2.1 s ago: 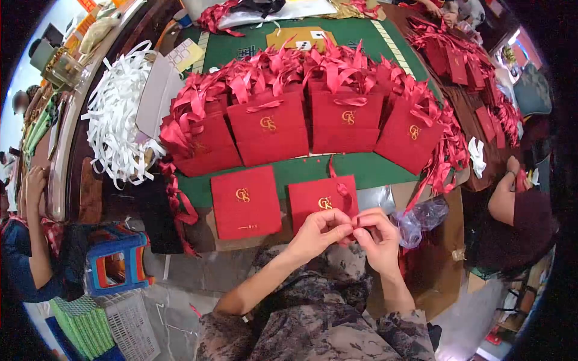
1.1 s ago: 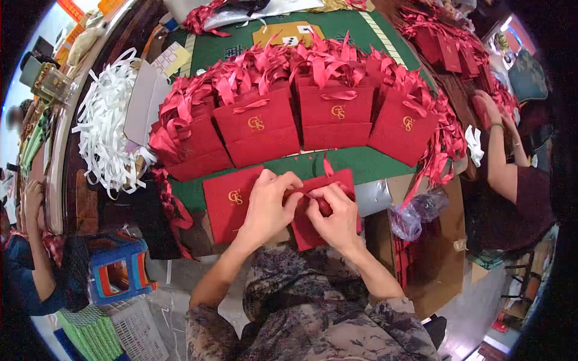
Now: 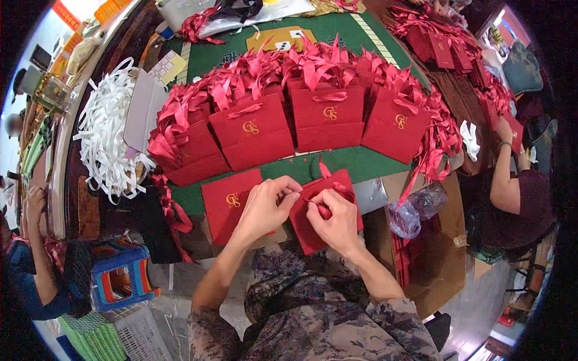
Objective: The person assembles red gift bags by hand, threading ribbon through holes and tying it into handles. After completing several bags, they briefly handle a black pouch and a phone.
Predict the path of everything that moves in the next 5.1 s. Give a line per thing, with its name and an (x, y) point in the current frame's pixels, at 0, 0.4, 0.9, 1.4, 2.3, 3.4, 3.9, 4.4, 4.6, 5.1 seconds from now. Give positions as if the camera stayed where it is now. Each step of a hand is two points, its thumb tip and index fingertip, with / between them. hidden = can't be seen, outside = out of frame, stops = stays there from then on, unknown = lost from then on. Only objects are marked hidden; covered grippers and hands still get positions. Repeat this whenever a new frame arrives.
red gift bag with gold logo: (325, 210) (327, 211) (326, 213) (329, 219) (328, 217) (340, 217) (342, 218) (345, 207) (345, 213) (320, 228)
red satin ribbon: (338, 188) (339, 185) (334, 177) (332, 213) (343, 206) (340, 215) (340, 218) (350, 207) (353, 195) (344, 172)
left hand: (296, 195)/(295, 190) (299, 195)/(300, 190) (305, 201)/(305, 191) (315, 209)/(320, 203) (311, 187)/(309, 178) (332, 174)/(329, 174) (329, 177)/(328, 172) (340, 205)/(325, 158) (340, 224)/(325, 182) (315, 238)/(305, 200)
right hand: (311, 204)/(317, 203) (305, 203)/(314, 202) (322, 196)/(327, 191) (326, 195)/(332, 192) (337, 163)/(348, 165) (347, 171)/(348, 168) (344, 181)/(346, 172) (362, 163)/(360, 166) (366, 157)/(365, 160) (374, 160)/(371, 154)

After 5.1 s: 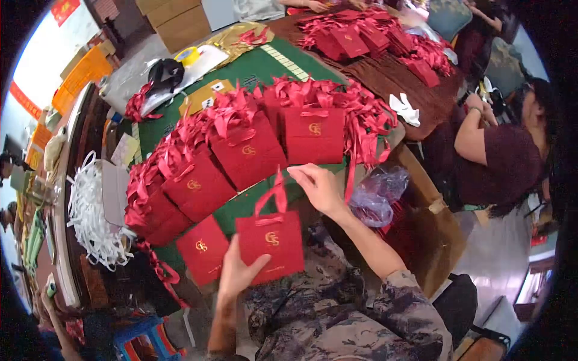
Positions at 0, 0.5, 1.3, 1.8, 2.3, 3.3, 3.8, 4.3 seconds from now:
red gift bag with gold logo: (270, 246) (271, 224) (288, 232) (285, 234) (287, 233) (277, 234) (281, 232) (280, 228)
red satin ribbon: (273, 194) (276, 186) (279, 189) (274, 195) (274, 196) (279, 197) (265, 197) (253, 192)
red satin ribbon: (350, 180) (350, 180) (335, 180) (329, 181) (329, 183) (333, 180) (317, 202) (309, 214)
left hand: (268, 256)/(250, 228) (281, 244)/(280, 229) (293, 217)/(287, 200) (285, 216)/(282, 206) (285, 217)/(284, 210) (290, 224)/(295, 217) (277, 211)/(270, 209) (278, 208)/(274, 198)
right hand: (295, 174)/(292, 169) (360, 201)/(353, 196) (313, 219)/(310, 211) (298, 214)/(301, 210) (297, 215)/(300, 212) (296, 214)/(298, 212) (296, 200)/(296, 200) (337, 231)/(338, 228)

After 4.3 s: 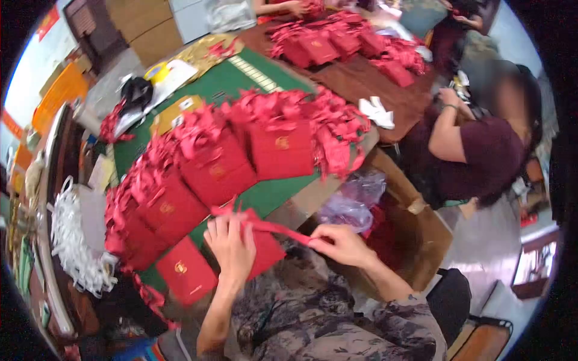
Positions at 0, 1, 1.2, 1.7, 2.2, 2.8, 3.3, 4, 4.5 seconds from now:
red gift bag with gold logo: (255, 245) (240, 245) (240, 245) (240, 245) (241, 249) (244, 248) (248, 240) (245, 261) (252, 257)
red satin ribbon: (226, 211) (224, 212) (224, 212) (224, 212) (224, 212) (227, 213) (227, 214) (236, 219) (233, 225)
red satin ribbon: (282, 231) (272, 239) (260, 238) (242, 234) (235, 226) (238, 224) (241, 224) (260, 268) (258, 267)
left hand: (250, 226)/(245, 218) (270, 245)/(271, 244) (260, 242)/(265, 240) (222, 243)/(218, 236) (214, 243)/(209, 234) (216, 242)/(215, 239) (219, 245)/(218, 241) (231, 248)/(227, 244) (233, 254)/(236, 246)
right hand: (312, 245)/(313, 241) (275, 255)/(278, 240) (274, 247)/(273, 229) (263, 236)/(258, 231) (229, 238)/(229, 233) (226, 242)/(230, 238) (228, 245)/(231, 243) (240, 244)/(245, 238) (241, 238)/(241, 238)

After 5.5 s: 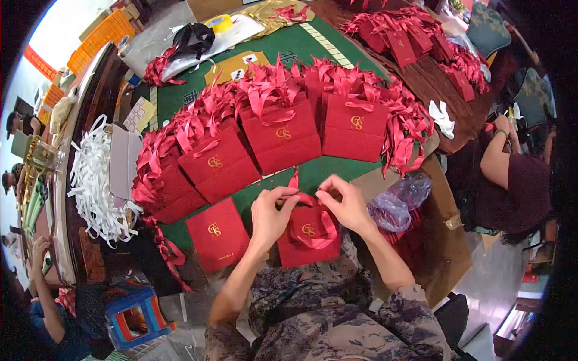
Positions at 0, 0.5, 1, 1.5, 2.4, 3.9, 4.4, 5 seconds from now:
red gift bag with gold logo: (308, 235) (308, 229) (318, 221) (322, 248) (374, 141) (360, 137) stops
red satin ribbon: (295, 183) (296, 185) (323, 186) (333, 184) (379, 103) hidden hidden hidden
red satin ribbon: (318, 236) (316, 238) (328, 211) (347, 188) (388, 108) hidden hidden hidden
left hand: (293, 197)/(287, 190) (307, 200)/(307, 196) (313, 237)/(291, 196) (320, 262)/(307, 229) (298, 205)/(281, 180) (169, 269)/(130, 267) (179, 284)/(138, 276) (182, 281)/(157, 264)
right hand: (318, 195)/(322, 193) (313, 198)/(311, 192) (337, 176)/(335, 177) (345, 158)/(341, 156) (396, 131)/(397, 117) (197, 242)/(191, 241) (161, 246)/(159, 242) (163, 253)/(164, 250)

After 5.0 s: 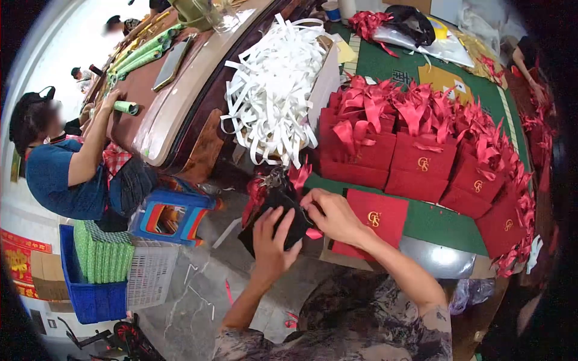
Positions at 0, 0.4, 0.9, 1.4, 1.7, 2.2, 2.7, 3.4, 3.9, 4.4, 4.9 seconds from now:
black pouch: (274, 226) (278, 225) (283, 223) (287, 223) (285, 223) (294, 214) (302, 209) (300, 211) (300, 214) (301, 217) (310, 220)
black smartphone: hidden hidden hidden hidden hidden hidden hidden (319, 188) (315, 188) (323, 187) (335, 183)
left hand: (296, 241)/(290, 211) (295, 239)/(302, 226) (298, 239)/(306, 234) (303, 239)/(309, 239) (304, 237)/(307, 233) (301, 233)/(274, 193) (300, 234)/(275, 194) (307, 237)/(277, 195) (312, 205)/(293, 178) (300, 188)/(290, 184) (333, 210)/(320, 166)
right hand: (308, 206)/(308, 202) (304, 192)/(303, 188) (315, 207)/(317, 206) (309, 215)/(308, 215) (303, 219)/(307, 216) (311, 200)/(319, 201) (329, 194)/(333, 189) (329, 190)/(336, 192) (330, 188)/(336, 191) (339, 185)/(344, 190) (353, 174)/(357, 180)

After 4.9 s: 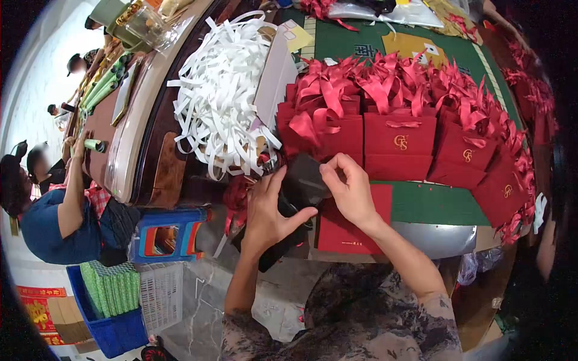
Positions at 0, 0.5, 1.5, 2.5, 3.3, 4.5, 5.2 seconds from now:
black pouch: (278, 230) (275, 228) (267, 234) (277, 220) (270, 197) (276, 214) (271, 221)
black smartphone: (304, 181) (305, 181) (302, 185) (283, 194) hidden hidden hidden
left hand: (308, 210)/(284, 167) (312, 208)/(285, 167) (311, 207)/(283, 170) (297, 236)/(256, 197) (290, 196)/(242, 173) (254, 180)/(251, 174) (259, 191)/(260, 187)
right hand: (322, 169)/(329, 174) (323, 165)/(329, 170) (324, 166)/(326, 169) (297, 203)/(297, 192) (372, 231)/(373, 216) (304, 181)/(294, 171) (285, 187)/(279, 180)

